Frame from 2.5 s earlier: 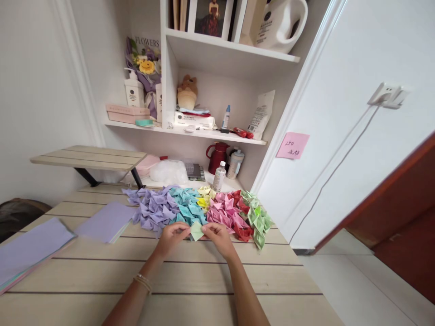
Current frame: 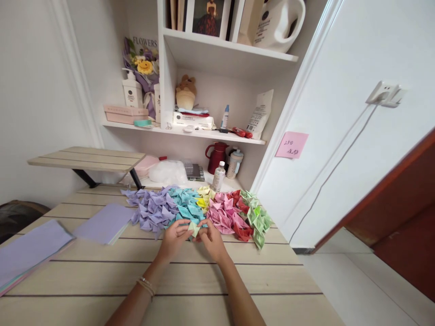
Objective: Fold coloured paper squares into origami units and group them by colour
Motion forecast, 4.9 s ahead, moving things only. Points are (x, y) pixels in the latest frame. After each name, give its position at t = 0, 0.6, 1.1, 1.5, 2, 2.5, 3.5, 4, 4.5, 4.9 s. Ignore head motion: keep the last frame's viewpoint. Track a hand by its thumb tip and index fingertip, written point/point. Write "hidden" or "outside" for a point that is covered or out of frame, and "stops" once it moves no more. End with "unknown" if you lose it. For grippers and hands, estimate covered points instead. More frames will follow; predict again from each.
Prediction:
light green origami piece: (194, 229) (191, 237) (191, 240) (190, 240) (193, 234) (187, 226) (258, 201) hidden hidden hidden
purple paper square: (29, 249) (29, 249) (29, 249) (29, 249) (29, 249) (29, 249) (29, 249) (29, 249) (29, 249) (7, 259)
left hand: (193, 231)/(191, 223) (192, 232)/(194, 234) (193, 236)/(196, 237) (191, 230)/(192, 232) (194, 236)/(194, 225) (188, 226)/(187, 222) (186, 222)/(188, 212) (190, 224)/(189, 213) (198, 235)/(199, 234) (193, 234)/(199, 232)
right hand: (200, 232)/(199, 228) (198, 234)/(196, 234) (197, 235)/(195, 234) (195, 238)/(193, 240) (199, 232)/(197, 235) (194, 233)/(198, 226) (265, 208)/(263, 208) (284, 248)/(282, 241) (143, 243)/(135, 234) (36, 270)/(27, 265)

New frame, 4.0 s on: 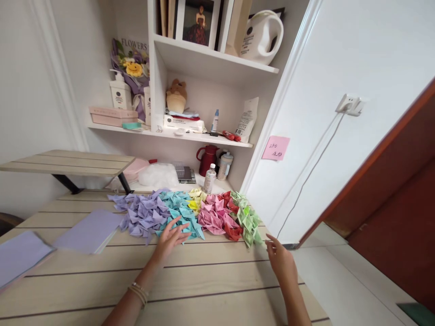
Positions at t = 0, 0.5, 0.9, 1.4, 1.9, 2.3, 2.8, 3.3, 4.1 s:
purple paper square: (19, 255) (19, 255) outside outside (126, 205) (185, 214) (183, 217) (176, 218) (184, 225)
left hand: (182, 227)/(181, 217) (190, 238)/(191, 237) (186, 238)/(191, 235) (187, 238)/(191, 236) (178, 228)/(180, 222) (171, 225)/(167, 213) (172, 225)/(165, 222) (173, 226)/(171, 222) (182, 237)/(175, 223)
right hand: (271, 245)/(269, 239) (133, 250)/(125, 241) (7, 290)/outside (8, 293)/(9, 297) (153, 205)/(151, 204) (201, 218)/(200, 223) (199, 225)/(200, 214) (185, 244)/(187, 223) (192, 231)/(195, 224)

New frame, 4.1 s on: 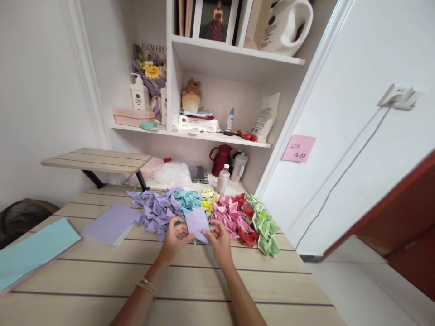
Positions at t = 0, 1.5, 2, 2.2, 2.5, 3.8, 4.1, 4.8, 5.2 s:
purple paper square: (197, 225) (197, 225) (191, 222) (189, 221) (191, 224) (190, 243) (198, 233) (196, 230) (192, 227)
left hand: (194, 236)/(187, 221) (191, 228)/(190, 224) (186, 224)/(186, 224) (184, 223)/(186, 224) (186, 224)/(187, 225) (190, 230)/(190, 230) (192, 232)/(191, 232) (194, 238)/(193, 225) (189, 228)/(189, 224)

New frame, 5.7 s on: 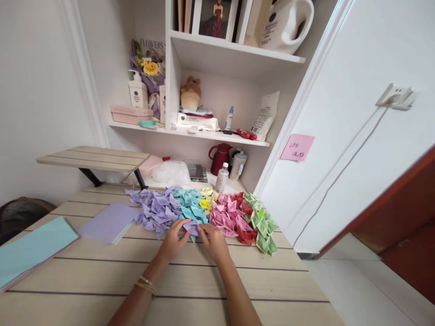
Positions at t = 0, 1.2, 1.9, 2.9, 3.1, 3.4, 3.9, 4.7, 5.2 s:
left hand: (190, 231)/(192, 221) (192, 229)/(192, 224) (195, 232)/(192, 232) (186, 231)/(190, 226) (188, 232)/(190, 228) (188, 228)/(187, 222) (190, 230)/(190, 231) (191, 230)/(191, 224) (191, 230)/(192, 222)
right hand: (201, 231)/(196, 226) (202, 228)/(200, 222) (201, 228)/(201, 218) (203, 231)/(198, 225) stops

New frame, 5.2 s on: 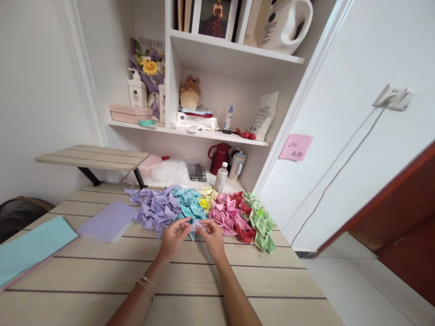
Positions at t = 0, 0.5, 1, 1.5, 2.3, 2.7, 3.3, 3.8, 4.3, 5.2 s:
purple paper square: (195, 226) (193, 227) (195, 228) (194, 232) (187, 234) (193, 229) (190, 227) (189, 212) hidden hidden
light blue paper square: (33, 247) (33, 247) (33, 247) (33, 247) (33, 247) (33, 247) (33, 247) (33, 247) (33, 247) (44, 238)
left hand: (191, 228)/(191, 221) (191, 228)/(191, 225) (191, 227)/(191, 226) (193, 232)/(195, 228) (186, 224)/(187, 224) (194, 232)/(194, 226) (187, 223)/(187, 226) (185, 221)/(190, 224) (194, 231)/(199, 225) (193, 236)/(196, 227)
right hand: (198, 228)/(199, 224) (197, 232)/(196, 220) (201, 230)/(197, 225) (198, 230)/(196, 223) (193, 232)/(191, 234) (199, 228)/(197, 230) (194, 231)/(197, 222) (194, 217)/(194, 217) (131, 198)/(131, 197) (68, 231)/(70, 231)

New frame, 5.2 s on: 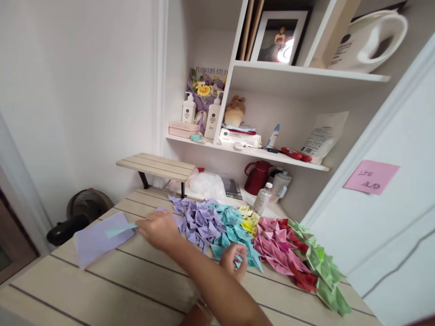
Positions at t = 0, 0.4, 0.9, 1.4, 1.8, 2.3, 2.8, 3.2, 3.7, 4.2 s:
light blue paper square: (122, 230) (234, 241) (246, 252) (244, 240) (241, 239) (244, 238) (245, 237) (248, 246) stops
left hand: (244, 262)/(248, 251) (243, 253)/(238, 236) (238, 254)/(238, 248) (235, 241)/(224, 233) (236, 243)/(230, 233) (246, 254)/(242, 243) (241, 246)/(229, 231) (243, 253)/(242, 243) (246, 257)/(240, 252) (244, 250)/(244, 252)
right hand: (140, 228)/(140, 228) (254, 244)/(249, 236) (263, 264)/(259, 254) (265, 252)/(261, 242) (252, 268)/(251, 247) (255, 258)/(252, 251) (258, 253)/(256, 251) (255, 264)/(254, 243) (257, 255)/(258, 255) (257, 256)/(256, 244)

